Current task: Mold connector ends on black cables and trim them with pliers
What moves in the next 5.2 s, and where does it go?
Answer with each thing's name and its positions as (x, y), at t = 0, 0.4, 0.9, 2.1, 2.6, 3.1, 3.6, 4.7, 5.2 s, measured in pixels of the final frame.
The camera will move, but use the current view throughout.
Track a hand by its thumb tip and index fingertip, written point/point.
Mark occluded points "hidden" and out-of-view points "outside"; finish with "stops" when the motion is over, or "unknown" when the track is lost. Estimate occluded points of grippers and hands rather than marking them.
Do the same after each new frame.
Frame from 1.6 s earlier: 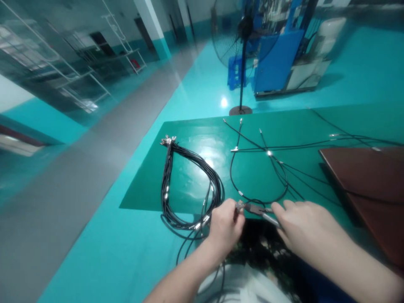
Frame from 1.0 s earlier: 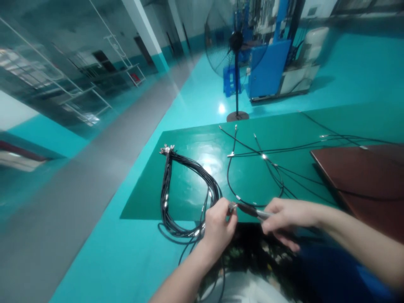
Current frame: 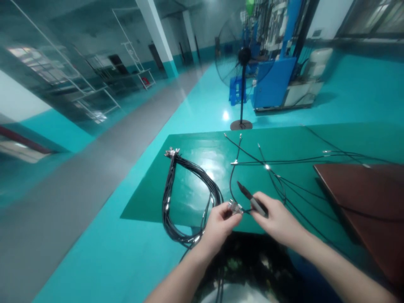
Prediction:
metal pliers with gray handles: (254, 202) (263, 225) (279, 240) (255, 196) (266, 158) (251, 180) (256, 199) (255, 212) (252, 219)
black cable with metal connectors: (221, 269) (230, 281) (228, 289) (224, 260) (220, 226) (227, 242) (229, 263) (230, 274) (231, 276)
left hand: (244, 215)/(239, 218) (249, 227)/(253, 233) (257, 230)/(251, 230) (244, 210)/(240, 214) (223, 186)/(226, 187) (233, 195)/(233, 199) (234, 199)/(244, 219) (238, 210)/(232, 218) (235, 212)/(227, 220)
right hand: (255, 210)/(255, 212) (262, 222)/(256, 217) (290, 248)/(279, 225) (258, 202)/(252, 198) (268, 164)/(269, 161) (238, 188)/(243, 187) (241, 206)/(244, 201) (273, 220)/(251, 203) (269, 229)/(247, 210)

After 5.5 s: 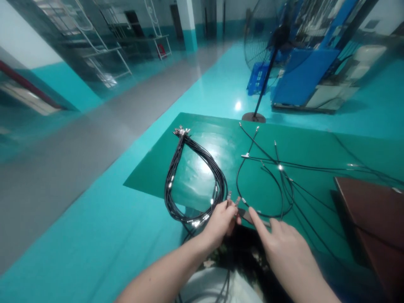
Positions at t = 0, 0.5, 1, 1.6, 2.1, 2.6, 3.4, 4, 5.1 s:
metal pliers with gray handles: (254, 220) (253, 231) (253, 232) (249, 230) (255, 236) (252, 231) (260, 236) (257, 230) (270, 251)
black cable with metal connectors: (227, 271) (224, 275) (225, 274) (226, 276) (221, 274) (224, 277) (217, 279) (222, 270) (206, 285)
left hand: (238, 209)/(238, 216) (233, 215)/(231, 218) (235, 216)/(233, 218) (233, 216)/(232, 219) (235, 219)/(234, 223) (236, 218)/(232, 223) (238, 228)/(235, 230) (240, 220)/(235, 223) (234, 247)/(234, 248)
right hand: (278, 235)/(253, 210) (261, 238)/(242, 220) (262, 239)/(247, 215) (267, 247)/(247, 219) (264, 246)/(247, 221) (269, 245)/(248, 217) (278, 249)/(255, 242) (271, 238)/(251, 217) (291, 268)/(266, 269)

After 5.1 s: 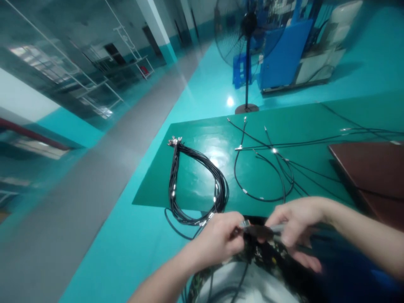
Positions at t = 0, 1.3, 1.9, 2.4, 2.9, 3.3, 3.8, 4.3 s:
metal pliers with gray handles: (268, 231) (256, 219) (275, 199) (271, 183) (259, 176) (265, 169) (283, 159) (267, 165)
black cable with metal connectors: (213, 276) (206, 291) (214, 288) (206, 254) (225, 224) (229, 218) (242, 221) (250, 231)
left hand: (237, 237)/(235, 237) (228, 223)/(235, 230) (233, 228)/(227, 228) (230, 201)/(235, 211) (246, 178)/(245, 182) (242, 165)/(240, 169) (244, 169)/(245, 175) (250, 182)/(249, 188)
right hand: (287, 242)/(270, 250) (280, 221)/(248, 207) (274, 208)/(259, 187) (266, 193)/(261, 188) (249, 186)/(250, 181) (258, 175)/(260, 170) (267, 165)/(270, 159) (255, 171)/(258, 165)

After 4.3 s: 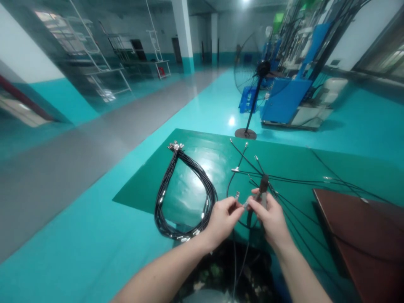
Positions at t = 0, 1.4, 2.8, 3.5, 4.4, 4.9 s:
metal pliers with gray handles: (262, 194) (232, 185) (256, 224) (296, 223) (250, 223) (241, 221)
black cable with metal connectors: (235, 257) (143, 240) (152, 195) stops
black cable with metal connectors: hidden hidden (254, 243) (248, 250) (242, 258) (233, 272)
left hand: (244, 207)/(241, 212) (180, 153)/(184, 161) (245, 208)/(248, 204) (238, 227)/(235, 226) (229, 219)/(226, 225) (222, 220)/(220, 227)
right hand: (250, 197)/(254, 192) (223, 190)/(227, 183) (260, 220)/(252, 214) (278, 219)/(286, 210) (259, 238)/(248, 209) (252, 229)/(238, 211)

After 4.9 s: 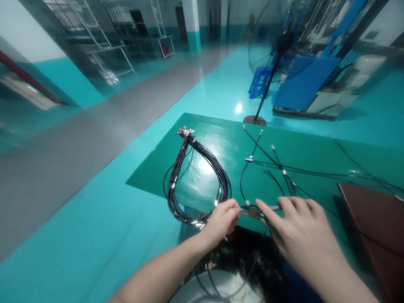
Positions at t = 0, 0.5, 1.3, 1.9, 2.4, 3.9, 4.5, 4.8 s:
metal pliers with gray handles: (261, 213) (260, 220) (261, 222) (263, 227) (264, 230) (267, 233) (272, 254) (270, 254)
black cable with metal connectors: (254, 263) (251, 269) (249, 272) (249, 277) (247, 279) (251, 280) (248, 286) (248, 290)
left hand: (240, 210)/(237, 217) (237, 216)/(236, 222) (241, 218)/(241, 228) (243, 223)/(242, 230) (243, 226)/(243, 234) (245, 221)/(246, 233) (250, 235)/(248, 245) (248, 242)/(249, 249)
right hand: (272, 222)/(258, 202) (277, 223)/(256, 204) (278, 226)/(264, 214) (280, 228)/(265, 215) (280, 232)/(265, 216) (288, 246)/(268, 222) (278, 259)/(262, 242) (278, 261)/(264, 240)

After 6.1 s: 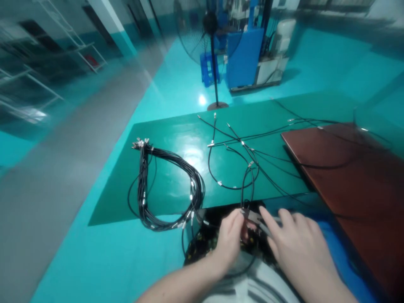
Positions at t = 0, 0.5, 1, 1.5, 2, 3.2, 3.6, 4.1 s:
metal pliers with gray handles: (261, 221) (253, 231) (251, 230) (246, 226) (248, 224) (241, 222) (245, 229) (246, 228)
black cable with metal connectors: (251, 263) (248, 272) (248, 273) (248, 269) (247, 265) (242, 266) stops
left hand: (242, 211)/(251, 223) (232, 226)/(232, 230) (227, 232)/(226, 237) (226, 226)/(225, 230) (226, 221)/(226, 228) (221, 219)/(220, 228) (222, 227)/(220, 236) (224, 226)/(223, 233)
right hand: (273, 231)/(262, 209) (264, 236)/(251, 220) (262, 233)/(259, 239) (257, 231)/(246, 224) (259, 229)/(246, 210) (258, 224)/(242, 211) (258, 229)/(254, 235) (258, 237)/(247, 237)

